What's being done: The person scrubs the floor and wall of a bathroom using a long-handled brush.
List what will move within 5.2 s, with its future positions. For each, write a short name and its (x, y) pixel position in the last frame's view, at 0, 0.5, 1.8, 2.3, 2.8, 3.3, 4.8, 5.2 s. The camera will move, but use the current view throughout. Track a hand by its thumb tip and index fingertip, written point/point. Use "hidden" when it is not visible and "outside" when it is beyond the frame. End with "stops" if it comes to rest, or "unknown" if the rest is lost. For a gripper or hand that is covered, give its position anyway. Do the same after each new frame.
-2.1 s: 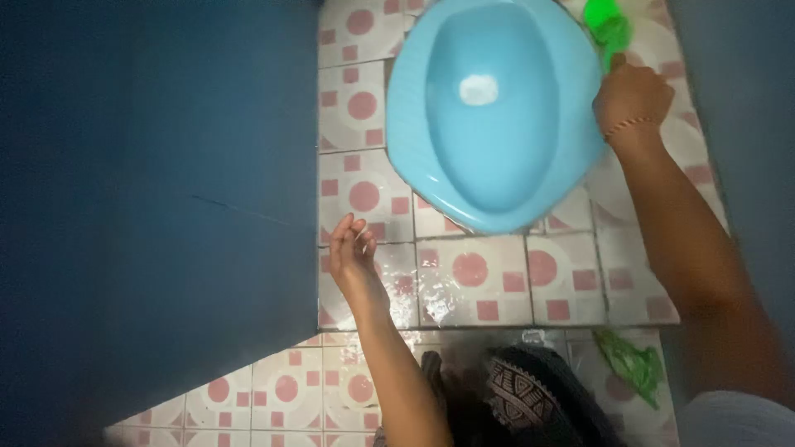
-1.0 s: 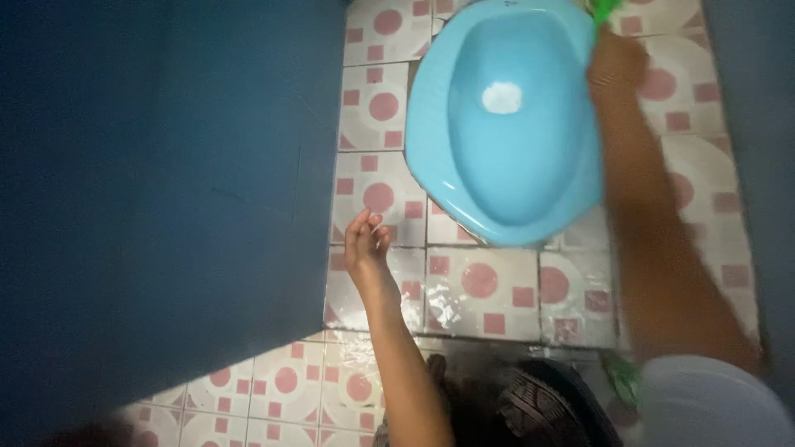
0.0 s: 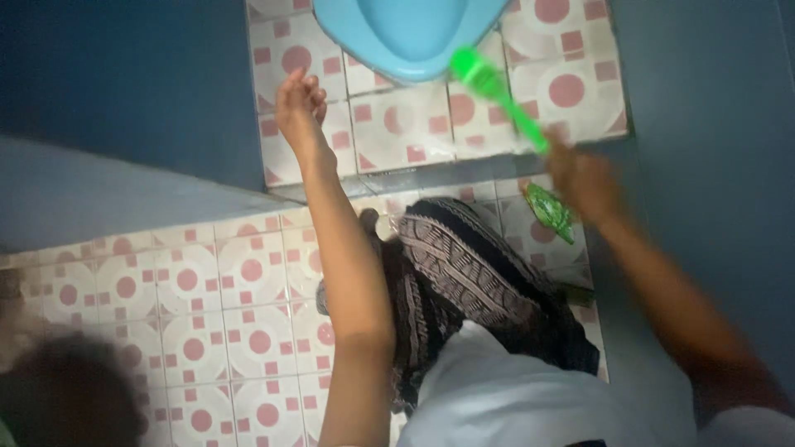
green long-handled scrub brush: (507, 104) (490, 127) (519, 122) (536, 33) (444, 110) (299, 75) (325, 336) (272, 425)
left hand: (294, 77)/(303, 71) (294, 87)/(299, 77) (301, 79)/(314, 68) (299, 90)/(304, 80) (257, 109)/(255, 95) (246, 145)/(243, 135) (334, 433)/(326, 433) outside
right hand: (550, 154)/(549, 129) (522, 211)/(524, 159) (545, 198)/(552, 159) (540, 54)/(542, 28) (483, 158)/(477, 128) (331, 98)/(316, 82) (365, 305)/(344, 292) (301, 400)/(287, 382)

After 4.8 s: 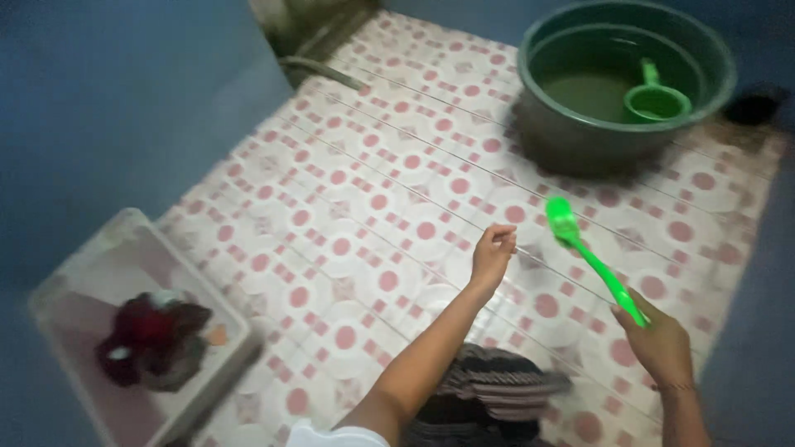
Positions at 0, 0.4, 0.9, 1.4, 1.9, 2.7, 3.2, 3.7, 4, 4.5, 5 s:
green long-handled scrub brush: (593, 260) (540, 197) (488, 148) (520, 138) (597, 171) (572, 169) (544, 171) (513, 179) (517, 157) (556, 179) (587, 324)
left hand: (511, 242)/(510, 233) (522, 184)/(523, 173) (449, 115)/(448, 115) (430, 144)/(433, 138) (540, 145)/(555, 134) (438, 172)/(437, 162) (394, 53)/(380, 32) (397, 22)/(394, 4) (393, 22)/outside (462, 77)/(459, 70) (590, 199)/(602, 207)
right hand: (616, 312)/(631, 292) (556, 232)/(570, 218) (514, 186)/(515, 178) (546, 173)/(543, 180) (600, 206)/(596, 210) (593, 218)/(583, 226) (554, 204)/(546, 216) (516, 196)/(509, 204) (522, 184)/(517, 188) (557, 211)/(551, 210) (566, 360)/(556, 353)

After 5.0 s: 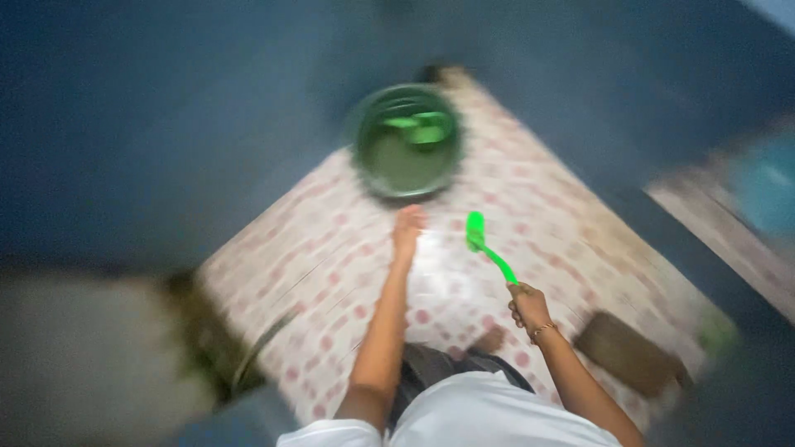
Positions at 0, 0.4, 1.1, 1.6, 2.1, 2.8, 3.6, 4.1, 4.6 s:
green long-handled scrub brush: (492, 255) (648, 341) (731, 396) (790, 377) outside outside outside outside (790, 221)
left hand: (408, 207)/(419, 203) (541, 261)/(545, 250) (746, 252)/(757, 238) outside (741, 294)/(742, 297) (713, 418)/(698, 416) (774, 374)/(765, 375) outside outside/(789, 163)
right hand: (508, 283)/(505, 286) (631, 373)/(623, 380) (701, 433)/(689, 419) (744, 409)/(731, 400) (794, 395)/(781, 385) outside outside outside (791, 260)/outside

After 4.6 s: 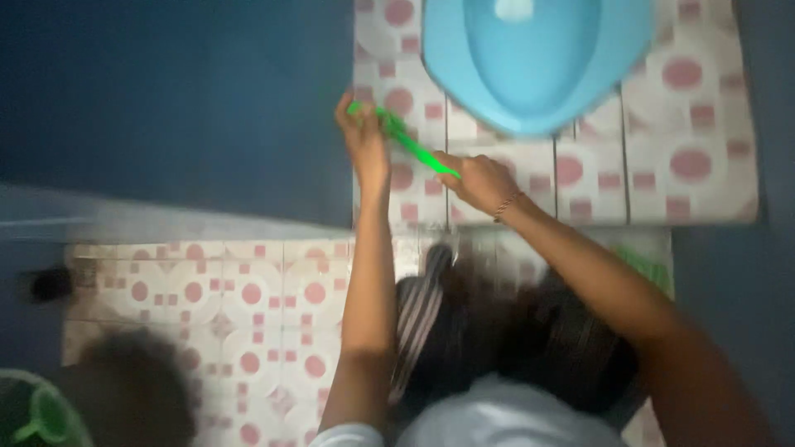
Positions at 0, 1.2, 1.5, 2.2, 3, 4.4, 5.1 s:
green long-handled scrub brush: (407, 140) (620, 220) (396, 241) (589, 187) outside (632, 204) (391, 166)
left hand: (369, 107)/(349, 93) (403, 125)/(385, 102) (407, 127)/(389, 104) (449, 132)/(433, 107) (508, 121)/(499, 91) (488, 127)/(475, 102) (423, 125)/(401, 105)
right hand: (445, 174)/(433, 146) (610, 295)/(623, 291) (420, 286)/(426, 254) (602, 260)/(622, 227) (721, 36)/(721, 42) (651, 278)/(669, 269) (449, 211)/(438, 182)

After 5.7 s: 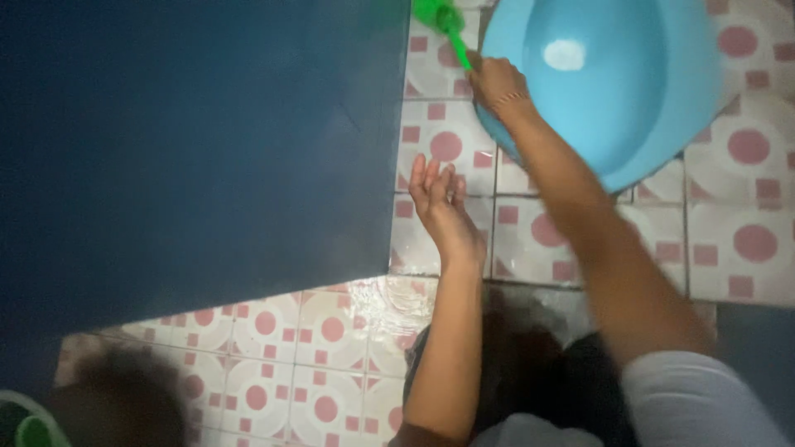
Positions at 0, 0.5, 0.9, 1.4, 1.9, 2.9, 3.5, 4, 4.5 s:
green long-handled scrub brush: (452, 34) (466, 123) outside outside outside (496, 241) (662, 246) (497, 278) (485, 262)
left hand: (443, 174)/(421, 158) (441, 172)/(422, 155) (461, 180)/(444, 166) (449, 168)/(429, 157) (458, 146)/(436, 127) (425, 148)/(416, 130) (428, 156)/(423, 139) (433, 158)/(429, 138) (425, 176)/(426, 161)
right hand: (470, 71)/(470, 57) (502, 174)/(495, 145) (456, 15)/(455, 5) outside outside (549, 304)/(546, 269) (657, 311)/(669, 288) (540, 350)/(543, 313) (531, 314)/(526, 273)

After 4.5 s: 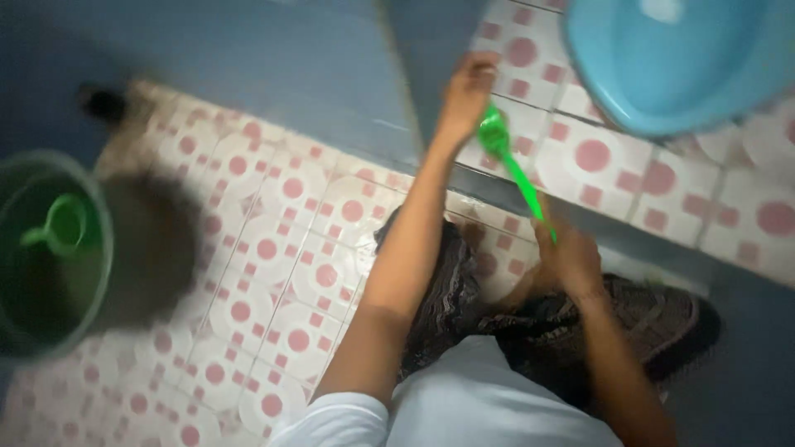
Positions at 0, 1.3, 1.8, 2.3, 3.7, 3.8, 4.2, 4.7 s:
green long-handled scrub brush: (513, 168) hidden hidden hidden outside outside outside outside
left hand: (488, 69)/(493, 55) (364, 241)/(357, 230) (334, 270)/(318, 263) (274, 321)/(248, 342) (497, 99)/(492, 73) (491, 96)/(488, 65) (518, 91)/(515, 59) (480, 77)/(473, 48)

